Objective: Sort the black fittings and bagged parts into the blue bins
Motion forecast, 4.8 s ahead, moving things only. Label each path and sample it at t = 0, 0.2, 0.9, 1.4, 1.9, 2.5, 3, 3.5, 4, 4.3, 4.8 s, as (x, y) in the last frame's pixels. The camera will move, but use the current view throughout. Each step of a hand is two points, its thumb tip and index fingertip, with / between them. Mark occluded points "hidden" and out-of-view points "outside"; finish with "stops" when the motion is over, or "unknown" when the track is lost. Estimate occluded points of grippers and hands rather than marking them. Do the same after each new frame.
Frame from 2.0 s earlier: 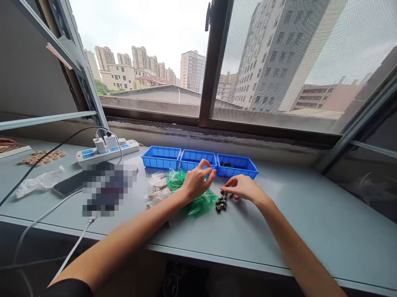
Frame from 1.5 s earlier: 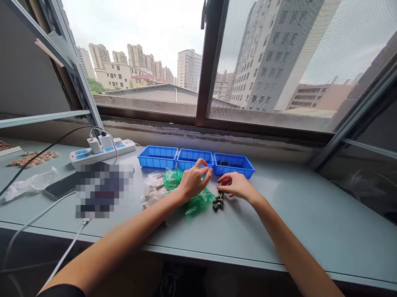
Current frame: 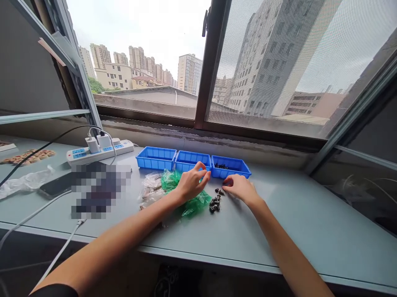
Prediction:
small black fitting: (221, 192) (218, 188) (213, 174) (211, 174) (210, 171) (208, 169) (209, 170) (209, 171) (210, 169) (210, 168) (236, 159)
left hand: (208, 173)/(207, 181) (210, 176)/(208, 180) (210, 178)/(211, 174) (211, 179)/(210, 175) (209, 174)/(208, 173) (209, 173)/(205, 175) (209, 173)/(205, 175) (208, 173)/(207, 172) (209, 174)/(209, 171) (208, 172)/(208, 169) (208, 173)/(209, 172)
right hand: (224, 189)/(222, 186) (221, 189)/(217, 184) (212, 176)/(210, 168) (210, 174)/(210, 168) (208, 173)/(209, 169) (208, 170)/(205, 169) (209, 171)/(207, 169) (210, 171)/(207, 171) (210, 170)/(209, 168) (210, 169)/(209, 167) (237, 155)/(232, 160)

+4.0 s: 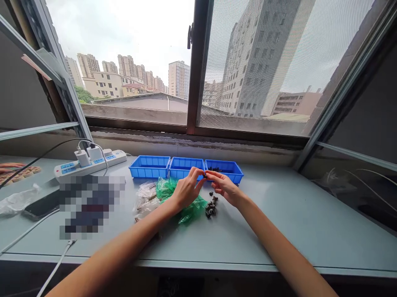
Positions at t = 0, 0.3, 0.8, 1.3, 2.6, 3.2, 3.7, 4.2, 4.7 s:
small black fitting: (205, 175) (204, 173) (228, 163) hidden hidden hidden hidden hidden hidden
small black fitting: hidden hidden (212, 194) (212, 194) hidden hidden hidden (208, 190) (208, 176)
left hand: (204, 179)/(204, 176) (203, 178)/(203, 175) (203, 179)/(204, 178) (204, 180)/(204, 178) (203, 182)/(203, 183) (203, 182)/(201, 188) (204, 184)/(202, 187) (204, 185)/(203, 187) (205, 186)/(204, 185)
right hand: (205, 176)/(204, 173) (204, 175)/(204, 172) (229, 159)/(225, 164) (219, 165)/(221, 167) (207, 186)/(207, 188) (206, 190)/(211, 192) (208, 192)/(212, 192) (208, 191)/(208, 191) (206, 174)/(205, 182)

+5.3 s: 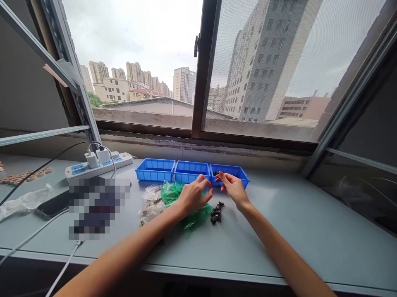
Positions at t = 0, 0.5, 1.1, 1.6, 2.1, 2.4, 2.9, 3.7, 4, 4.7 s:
small black fitting: (218, 176) (212, 182) (209, 178) (209, 180) (209, 179) (212, 177) (235, 165) hidden hidden hidden
small black fitting: hidden hidden hidden hidden hidden hidden hidden hidden (215, 201) (214, 182)
left hand: (211, 190)/(210, 188) (212, 190)/(210, 186) (209, 183)/(209, 179) (210, 185)/(209, 181) (208, 182)/(208, 180) (209, 183)/(207, 176) (209, 188)/(209, 190) (211, 190)/(207, 192) stops
right hand: (219, 171)/(215, 179) (209, 181)/(211, 183) (210, 180)/(207, 177) (209, 179)/(210, 179) (210, 179)/(209, 177) (213, 176)/(209, 175) (234, 164)/(232, 165) (213, 190)/(218, 196) (215, 201)/(216, 202) (214, 184)/(213, 185)

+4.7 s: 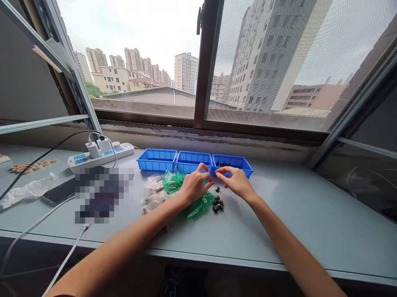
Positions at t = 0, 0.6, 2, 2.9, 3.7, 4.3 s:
small black fitting: (216, 172) (211, 173) (211, 168) (209, 168) (228, 162) hidden
left hand: (213, 183)/(210, 184) (214, 179)/(210, 176) (208, 172)/(209, 168) (210, 170)/(207, 169) (210, 172)/(209, 173) (210, 177)/(209, 179)
right hand: (216, 174)/(214, 175) (209, 174)/(211, 176) (212, 169)/(210, 167) (211, 170)/(208, 168) (227, 160)/(226, 162) (211, 190)/(209, 188)

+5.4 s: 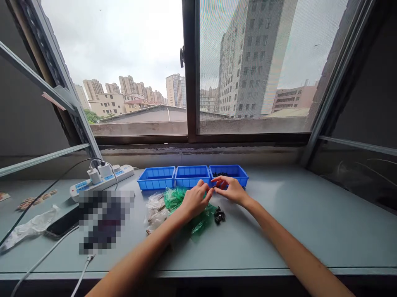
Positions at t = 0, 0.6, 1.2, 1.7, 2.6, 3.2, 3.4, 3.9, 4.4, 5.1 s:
small black fitting: (215, 186) (210, 186) (210, 183) (210, 182) (209, 184) (220, 177) hidden hidden hidden hidden
left hand: (211, 190)/(209, 195) (209, 186)/(209, 191) (212, 189)/(214, 190) (210, 186)/(211, 184) (210, 186)/(208, 184) (210, 188)/(210, 189) (209, 189)/(209, 189) (210, 189)/(207, 191) (210, 189)/(208, 192) (211, 191)/(211, 193)
right hand: (214, 189)/(210, 184) (210, 192)/(206, 184) (210, 185)/(209, 174) (211, 182)/(211, 174) (210, 184)/(209, 185) (221, 174)/(220, 169) (210, 188)/(211, 187) (215, 216)/(216, 203) (221, 222)/(218, 211) (223, 207)/(218, 204)

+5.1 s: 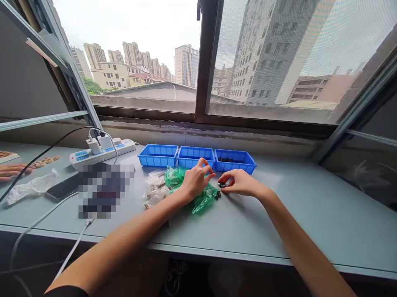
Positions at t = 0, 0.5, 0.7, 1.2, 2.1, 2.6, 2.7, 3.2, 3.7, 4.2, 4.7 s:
small black fitting: (221, 185) (219, 181) (218, 173) (215, 169) (213, 165) (218, 160) (225, 157) hidden hidden hidden hidden
small black fitting: hidden hidden (219, 182) (219, 182) (219, 182) (219, 182) (219, 182) (219, 182) (214, 173) (214, 168) (215, 164)
left hand: (213, 174)/(212, 176) (214, 172)/(213, 175) (215, 171)/(213, 174) (215, 175)/(214, 173) (211, 166)/(211, 166) (212, 167)/(210, 170) (211, 167)/(209, 169) (211, 168)/(210, 168) (212, 171)/(212, 170) (214, 174)/(212, 171) (212, 169)/(212, 167)
right hand: (224, 191)/(218, 187) (220, 182)/(219, 184) (219, 176)/(218, 174) (214, 169)/(216, 164) (213, 168)/(211, 164) (218, 160)/(215, 162) (225, 155)/(222, 157) (216, 175)/(217, 176) (215, 173)/(214, 174) (213, 167)/(213, 171) (214, 167)/(212, 164)

